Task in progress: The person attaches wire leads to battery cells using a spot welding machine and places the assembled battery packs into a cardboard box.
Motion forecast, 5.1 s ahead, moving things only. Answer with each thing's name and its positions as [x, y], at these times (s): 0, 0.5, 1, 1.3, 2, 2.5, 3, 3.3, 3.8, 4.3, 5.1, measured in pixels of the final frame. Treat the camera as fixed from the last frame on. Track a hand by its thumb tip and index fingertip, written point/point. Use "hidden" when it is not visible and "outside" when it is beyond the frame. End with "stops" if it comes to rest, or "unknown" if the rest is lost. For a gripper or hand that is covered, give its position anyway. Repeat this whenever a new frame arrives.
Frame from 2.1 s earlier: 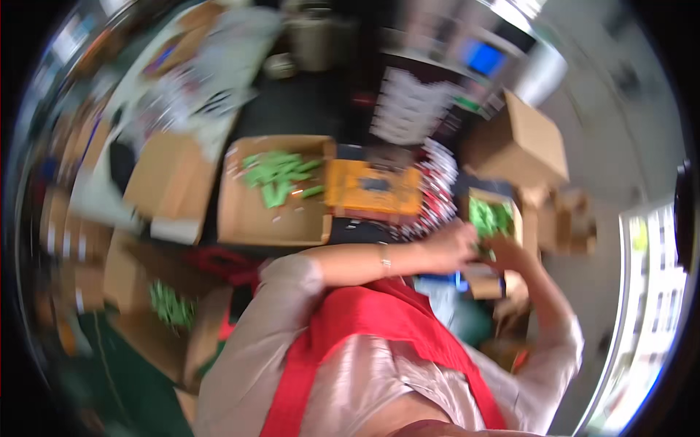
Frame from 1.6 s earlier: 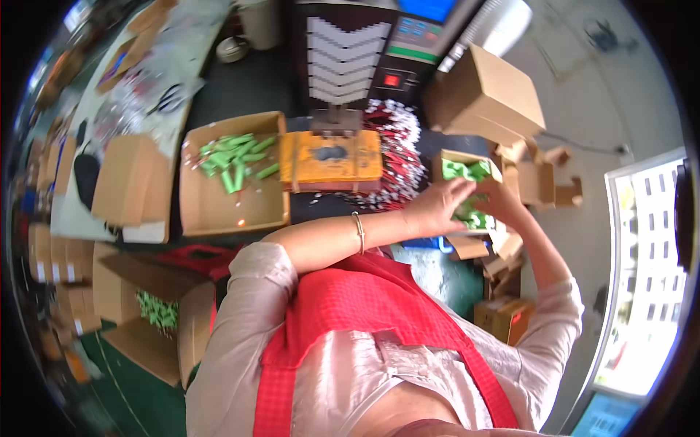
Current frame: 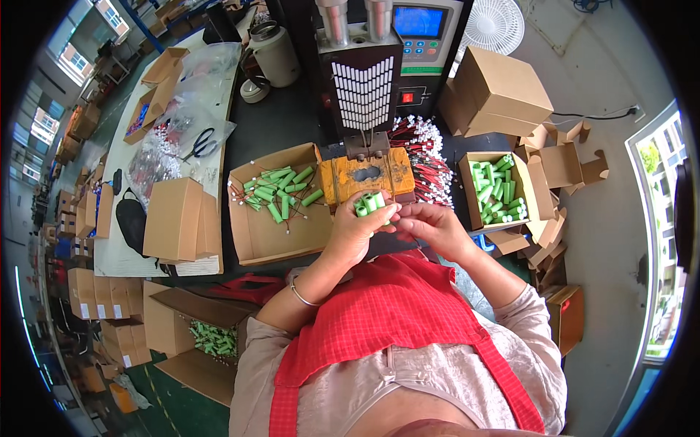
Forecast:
bunch of green battery cells: [370, 203] [359, 181] [356, 181] [341, 186] [352, 182] [278, 189] [349, 197] [332, 182] [359, 198] [361, 195] [357, 178]
red and black wire lead: [396, 222] [384, 177] [378, 178] [378, 204] [373, 172] hidden hidden hidden hidden hidden hidden
red and black wire lead: hidden hidden hidden hidden hidden hidden hidden hidden hidden [412, 228] [385, 178]
left hand: [390, 207]/[387, 195] [370, 180]/[364, 166] [366, 179]/[362, 170] [360, 192]/[359, 180] [364, 180]/[356, 172] [301, 177]/[289, 165] [361, 191]/[356, 171] [345, 179]/[337, 163] [377, 195]/[377, 182] [384, 196]/[377, 180] [369, 180]/[364, 171]
right hand: [407, 222]/[399, 217] [389, 178]/[391, 185] [386, 186]/[386, 185] [395, 206]/[391, 202] [376, 174]/[377, 179] [442, 165]/[442, 162] [446, 197]/[447, 193] [456, 192]/[458, 189] [480, 184]/[484, 187] [445, 216]/[444, 195] [390, 178]/[391, 181]

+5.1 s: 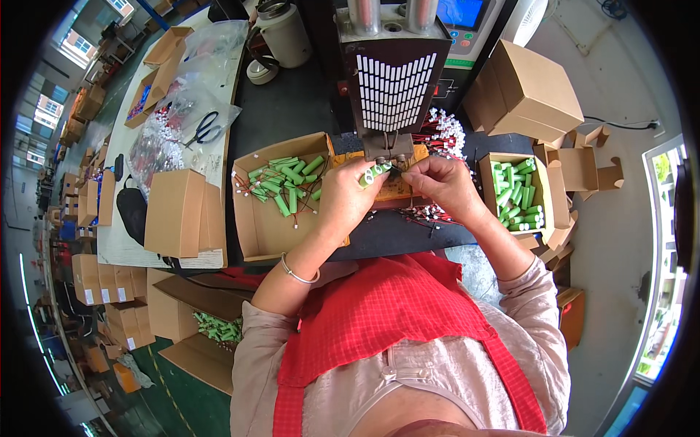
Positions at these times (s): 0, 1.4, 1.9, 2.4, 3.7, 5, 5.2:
bunch of green battery cells: [373, 174] [372, 173] [307, 167] [321, 182] [375, 173] [374, 172] [328, 166]
red and black wire lead: hidden hidden hidden [457, 194] [415, 183] [399, 174] hidden
left hand: [386, 176]/[381, 166] [384, 173]/[379, 165] [322, 166]/[314, 151] [341, 183]/[339, 167] [389, 176]/[380, 168] [385, 175]/[381, 163] [343, 167]/[339, 152]
right hand: [409, 176]/[410, 179] [403, 176]/[405, 173] [461, 166]/[462, 163] [466, 196]/[466, 191] [431, 200]/[435, 200] [410, 181]/[411, 178] [440, 204]/[442, 199]

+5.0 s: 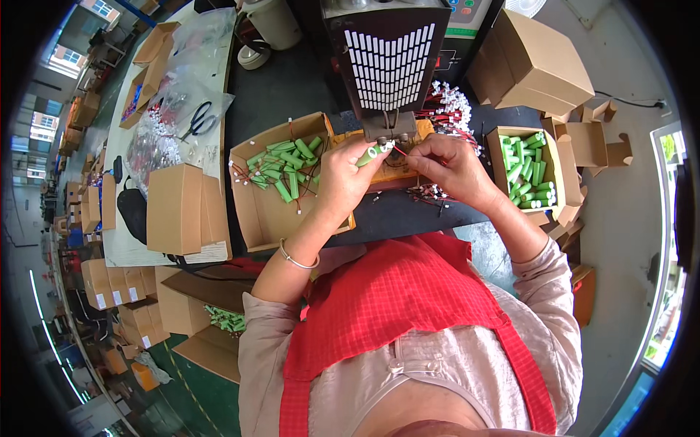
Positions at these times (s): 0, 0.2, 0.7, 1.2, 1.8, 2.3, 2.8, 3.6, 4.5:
bunch of green battery cells: [373, 153] [324, 149] [287, 171] [371, 154] [375, 151] [369, 155] [369, 151] [311, 159] [383, 146]
red and black wire lead: hidden hidden [426, 210] [415, 171] [414, 171] [408, 157] [397, 151] hidden hidden
red and black wire lead: hidden hidden hidden hidden hidden hidden hidden [453, 202] [414, 162]
left hand: [385, 155]/[380, 143] [340, 149]/[334, 134] [305, 170]/[300, 157] [386, 159]/[378, 145] [389, 157]/[380, 148] [384, 162]/[377, 149] [384, 154]/[378, 145] [324, 161]/[321, 141] [385, 154]/[382, 143]
right hand: [412, 160]/[413, 157] [445, 183]/[447, 177] [441, 217]/[444, 213] [442, 190]/[442, 186] [432, 181]/[428, 178] [420, 168]/[418, 171] [408, 158]/[408, 165] [471, 201]/[475, 201] [435, 180]/[437, 176]

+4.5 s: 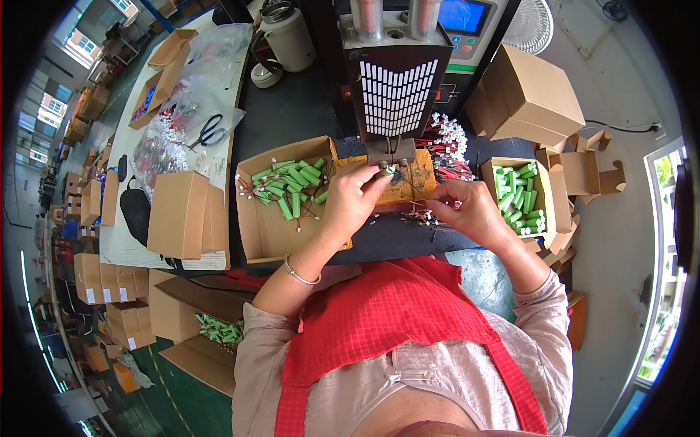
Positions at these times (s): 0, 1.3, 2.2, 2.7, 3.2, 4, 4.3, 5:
red and black wire lead: [413, 188] [414, 185] [400, 176] [402, 174] hidden hidden hidden hidden
left hand: [387, 179]/[384, 168] [387, 180]/[385, 168] [382, 181]/[379, 166] [375, 178]/[370, 168] [480, 237]/[491, 220] [506, 241]/[504, 221] [513, 240]/[522, 196] [471, 265]/[474, 269]
right hand: [432, 205]/[434, 201] [436, 195]/[437, 190] [411, 180]/[409, 188] [415, 181]/[410, 185] [522, 228]/[524, 214] [528, 226]/[518, 222] [533, 220]/[525, 211] [467, 191]/[461, 184]

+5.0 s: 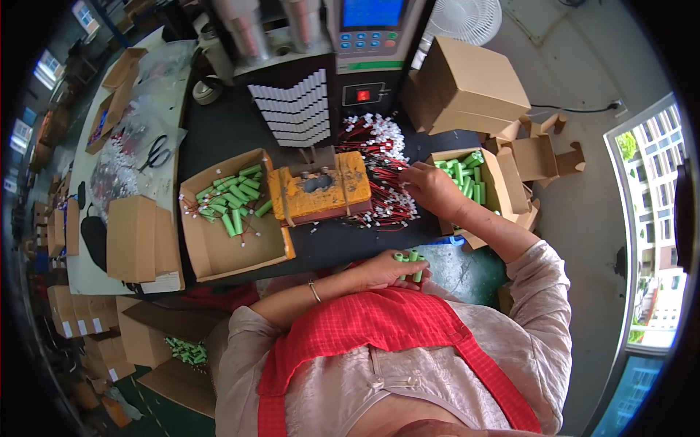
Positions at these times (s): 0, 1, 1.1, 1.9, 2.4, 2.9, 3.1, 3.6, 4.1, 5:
bunch of green battery cells: [410, 263] [324, 208] [315, 209] [313, 187] [294, 196] [312, 189] [310, 188] [210, 210] [279, 200] [313, 184]
red and black wire lead: [402, 184] [359, 222] [352, 204] [335, 183] [337, 190] [334, 178] [331, 178] hidden hidden hidden
red and black wire lead: hidden hidden hidden hidden hidden hidden hidden [406, 203] [419, 180] [352, 187]
left hand: [423, 262]/[428, 266] [347, 209]/[345, 196] [340, 207]/[338, 193] [321, 186]/[317, 175] [313, 201]/[309, 186] [317, 190]/[313, 176] [317, 190]/[313, 176] [223, 205]/[221, 197] [297, 202]/[296, 188] [325, 185]/[319, 175]
right hand: [411, 188]/[405, 181] [372, 233]/[369, 228] [361, 211]/[359, 213] [344, 188]/[342, 189] [347, 194]/[345, 196] [340, 185]/[340, 183] [338, 184]/[338, 180] [410, 205]/[411, 200] [424, 196]/[427, 193] [372, 191]/[372, 185]

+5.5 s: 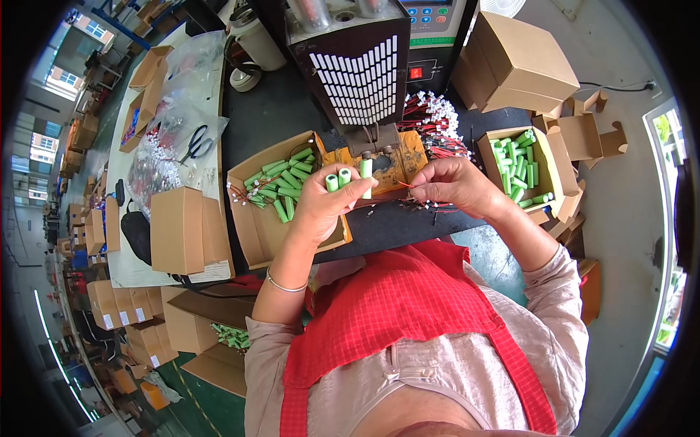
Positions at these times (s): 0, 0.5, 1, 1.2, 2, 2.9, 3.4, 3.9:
bunch of green battery cells: [347, 178] [363, 168] [336, 170] [272, 179] [368, 187] [387, 190] [371, 166] [356, 180]
red and black wire lead: [401, 186] [390, 162] [377, 162] hidden hidden hidden hidden hidden
red and black wire lead: hidden hidden hidden hidden [451, 197] [415, 200] [393, 165] [399, 188]
left hand: [369, 183]/[366, 179] [376, 169]/[369, 160] [346, 169]/[340, 157] [284, 177]/[281, 167] [387, 193]/[386, 172] [405, 191]/[403, 173] [383, 171]/[377, 160] [373, 181]/[372, 175]
right hand: [415, 190]/[411, 188] [403, 166]/[404, 169] [426, 149]/[422, 142] [469, 170]/[468, 166] [468, 196]/[471, 193] [424, 208]/[419, 206] [397, 164]/[400, 175] [415, 189]/[409, 189]

